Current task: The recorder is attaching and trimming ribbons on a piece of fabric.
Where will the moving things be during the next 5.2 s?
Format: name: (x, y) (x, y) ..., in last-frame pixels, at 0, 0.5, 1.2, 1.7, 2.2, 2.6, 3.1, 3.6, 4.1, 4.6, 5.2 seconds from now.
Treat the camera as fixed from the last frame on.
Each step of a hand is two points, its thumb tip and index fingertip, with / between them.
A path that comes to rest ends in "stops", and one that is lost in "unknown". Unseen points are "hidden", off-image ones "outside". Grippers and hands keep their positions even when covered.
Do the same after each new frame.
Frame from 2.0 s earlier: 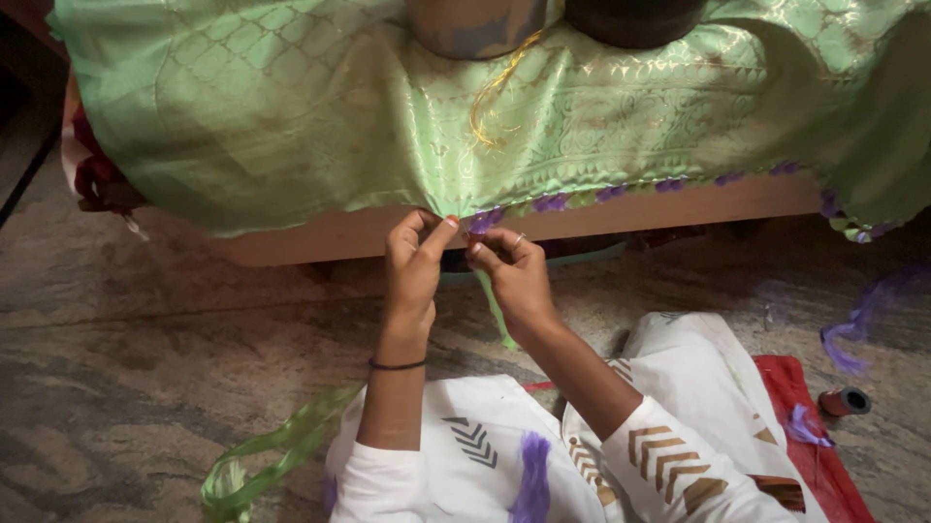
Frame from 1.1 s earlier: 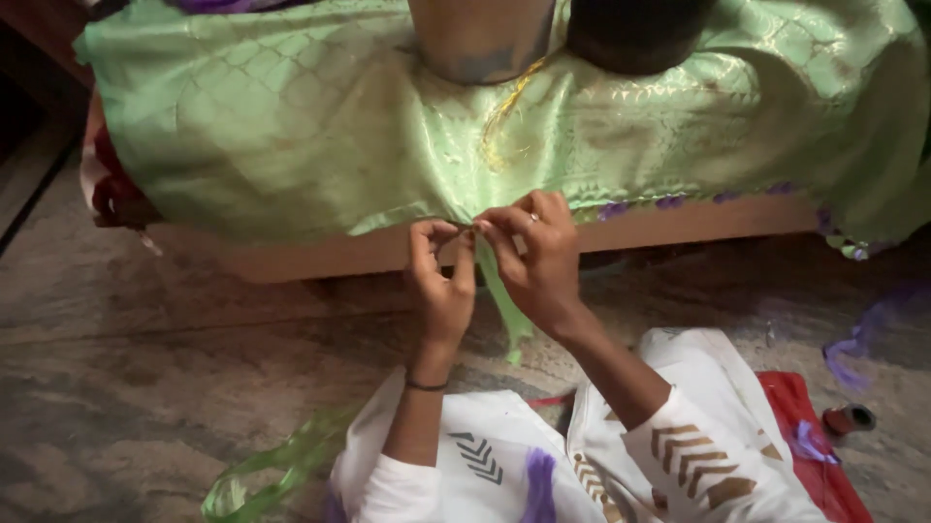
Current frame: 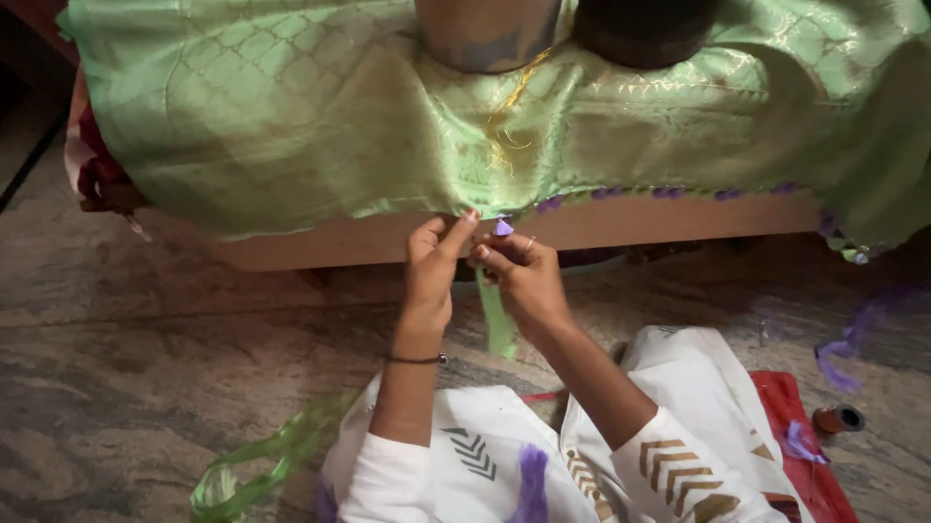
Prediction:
green silk thread bundle: (495, 312) (498, 279) (494, 286) (492, 287) (495, 306) (485, 262) (525, 295) (526, 290) (511, 286) (498, 166) (497, 125)
sewing needle: hidden hidden (481, 237) (480, 239) (479, 220) (478, 203) (482, 201) (487, 198) (492, 195) (528, 29) hidden
left hand: (467, 217)/(474, 220) (467, 222)/(470, 231) (466, 221)/(467, 232) (466, 221)/(468, 231) (466, 223)/(469, 235) (468, 224)/(474, 229) (497, 229)/(496, 212) (485, 221)/(504, 213) (479, 225)/(497, 216) (466, 231)/(497, 222) (483, 229)/(492, 217)
right hand: (480, 249)/(475, 243) (489, 254)/(485, 244) (483, 253)/(479, 247) (483, 251)/(478, 247) (478, 244)/(474, 238) (494, 235)/(508, 226) (504, 213)/(508, 205) (497, 178)/(495, 177) (502, 155)/(504, 157) outside/(544, 1) outside

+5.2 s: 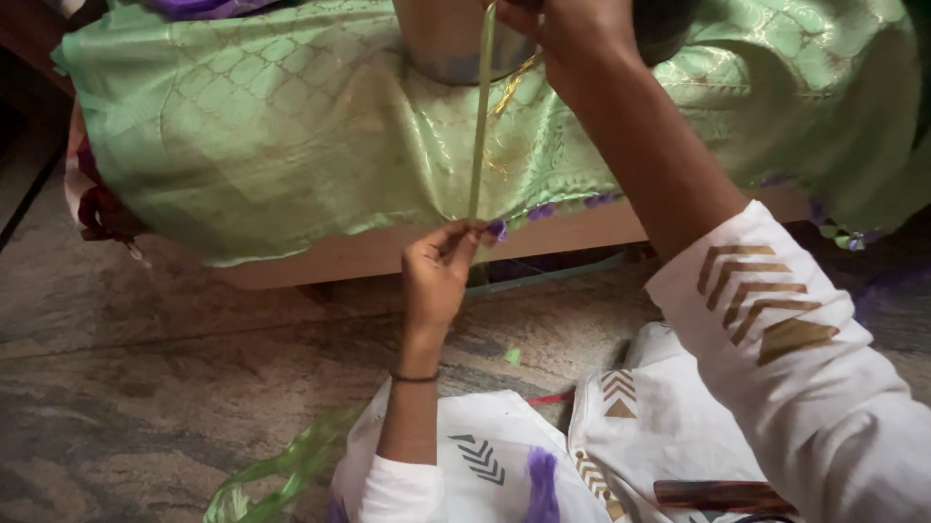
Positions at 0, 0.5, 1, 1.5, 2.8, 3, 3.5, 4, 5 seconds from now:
green silk thread bundle: (482, 131) (497, 289) (470, 312) (468, 292) (469, 280) (466, 280) (474, 288) (476, 276) (488, 296)
brown comb: (722, 497) (722, 497) (722, 497) (722, 497) (688, 475) (603, 360) (476, 274) (492, 285) (564, 295)
left hand: (474, 235)/(483, 223) (459, 241)/(449, 240) (457, 252)/(446, 256) (460, 255)/(463, 251) (449, 235)/(460, 241) (452, 236)/(461, 240) (455, 239)/(464, 241) (458, 240)/(467, 241) (471, 241)/(484, 250)
right hand: outside/(513, 3) (548, 316)/(540, 312) (481, 287)/(480, 302) (477, 258)/(466, 261) (676, 476)/(668, 470) (630, 375)/(616, 356) (508, 279)/(487, 263) (523, 302)/(500, 288) (517, 277)/(504, 276)

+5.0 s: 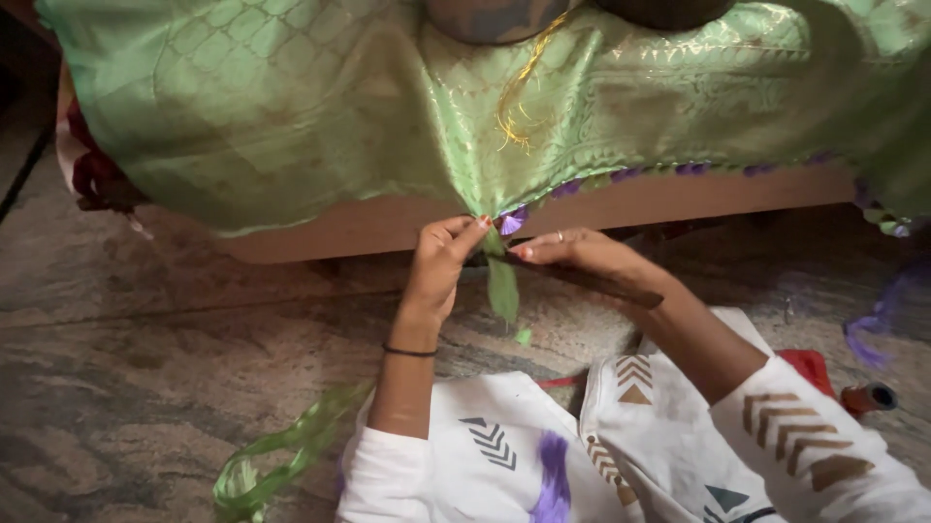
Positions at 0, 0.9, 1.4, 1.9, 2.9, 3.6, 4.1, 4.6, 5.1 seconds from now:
green silk thread bundle: (500, 279) (496, 290) (496, 316) (486, 275) (477, 291) (480, 277) (479, 288) (477, 292) (482, 272)
brown comb: (585, 279) (655, 462) stops
left hand: (484, 221)/(497, 231) (489, 268)/(495, 255) (486, 259)/(498, 263) (481, 253)/(492, 248) (470, 251)/(479, 250) (470, 247)/(475, 241) (469, 244)/(475, 236) (465, 250)/(470, 245) (470, 245)/(475, 237)
right hand: (530, 260)/(516, 259) (484, 242)/(470, 246) (493, 279)/(477, 279) (561, 108)/(554, 102) (715, 363)/(710, 353) outside (778, 482)/(741, 474) (776, 451)/(759, 444) unknown

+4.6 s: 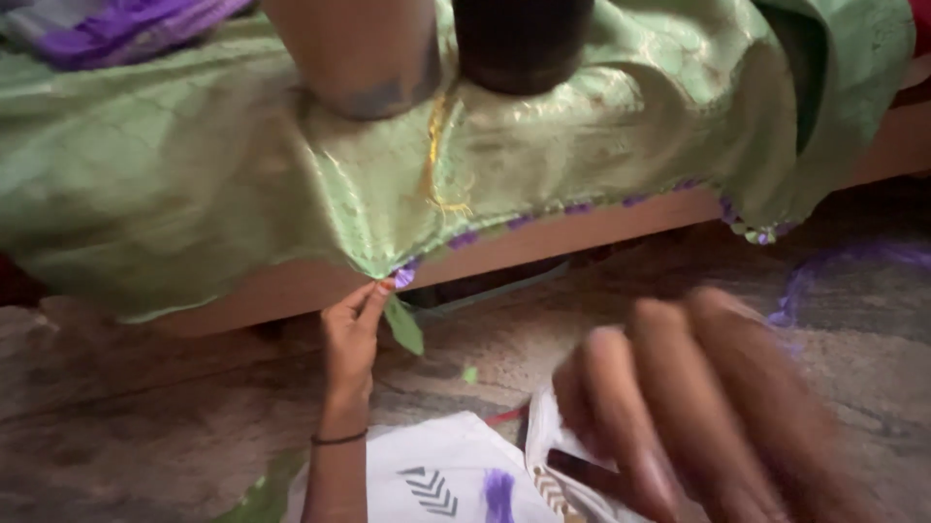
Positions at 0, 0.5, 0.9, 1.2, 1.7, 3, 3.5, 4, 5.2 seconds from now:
green silk thread bundle: (403, 324) (406, 304) (407, 315) (394, 307) (397, 312) (383, 298) (404, 309) (375, 303) (376, 300)
short gold thread strand: hidden hidden (695, 436) hidden hidden (367, 257) (383, 266) (362, 268) (362, 270)
left hand: (385, 285)/(391, 279) (389, 279)/(395, 270) (385, 274)/(393, 267) (376, 276)/(383, 270) (379, 266)/(387, 262) (387, 277)/(385, 271) (384, 272)/(395, 269) (382, 273)/(374, 273) (377, 270)/(372, 266)

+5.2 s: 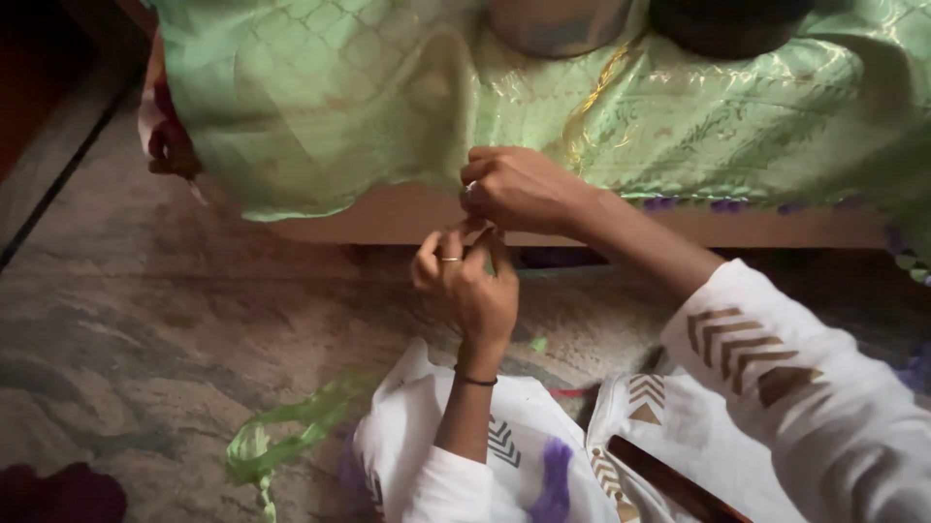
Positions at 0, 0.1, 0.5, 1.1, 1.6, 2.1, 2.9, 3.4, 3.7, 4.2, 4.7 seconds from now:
green silk thread bundle: (489, 266) (488, 268) (510, 304) (505, 278) (503, 276) (502, 273) (518, 267) (518, 276) (521, 263) stops
short gold thread strand: (482, 232) (481, 236) (499, 253) (498, 225) (484, 235) (482, 236) (517, 217) (517, 227) (512, 224) (509, 224) (521, 222)
left hand: (498, 236)/(493, 230) (497, 236)/(493, 231) (502, 260)/(509, 256) (501, 232)/(495, 232) (494, 230)/(497, 236) (503, 234)/(497, 239) (511, 237)/(515, 215) (509, 222)/(511, 219) (511, 230)/(509, 225) (507, 222)/(503, 223) (501, 214)/(500, 210)
right hand: (478, 222)/(486, 211) (484, 230)/(487, 218) (513, 267)/(507, 247) (526, 232)/(515, 222) (519, 230)/(519, 225) (514, 231)/(507, 227) (526, 214)/(519, 216) (524, 232)/(527, 231) (527, 234)/(529, 222) (519, 238)/(525, 227) (543, 231)/(540, 233)

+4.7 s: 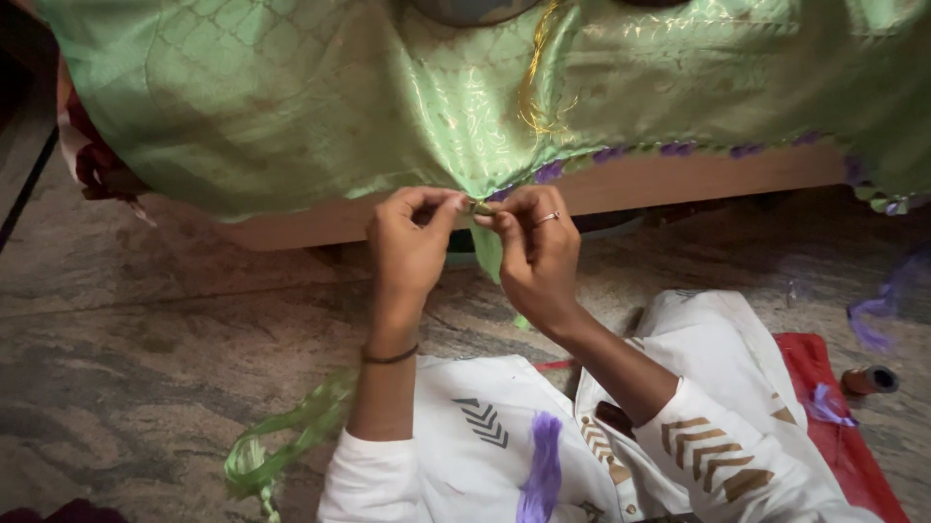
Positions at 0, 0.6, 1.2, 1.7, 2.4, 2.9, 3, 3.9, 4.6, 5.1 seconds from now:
green silk thread bundle: (487, 247) (491, 251) (479, 250) (476, 248) (483, 248) (487, 250) (481, 238) (484, 255) (479, 247) (471, 261)
black-handled scissors: hidden hidden outside outside outside outside outside outside (732, 517) (676, 354)
short gold thread strand: (479, 206) (493, 210) (465, 196) (468, 200) (480, 190) (474, 208) hidden hidden (453, 214) (450, 216)
left hand: (460, 200)/(459, 197) (481, 211)/(483, 206) (460, 207)/(454, 202) (456, 200)/(452, 201) (452, 181)/(473, 202) (446, 194)/(458, 210) (449, 208)/(451, 187) (469, 202)/(446, 215) (441, 227)/(444, 222) (436, 227)/(440, 228)
right hand: (500, 212)/(497, 214) (500, 209)/(499, 209) (476, 201)/(472, 192) (474, 211)/(473, 206) (504, 176)/(499, 176) (496, 193)/(495, 193) (512, 250)/(513, 245) (717, 510)/(696, 479) outside (639, 400)/(642, 408)

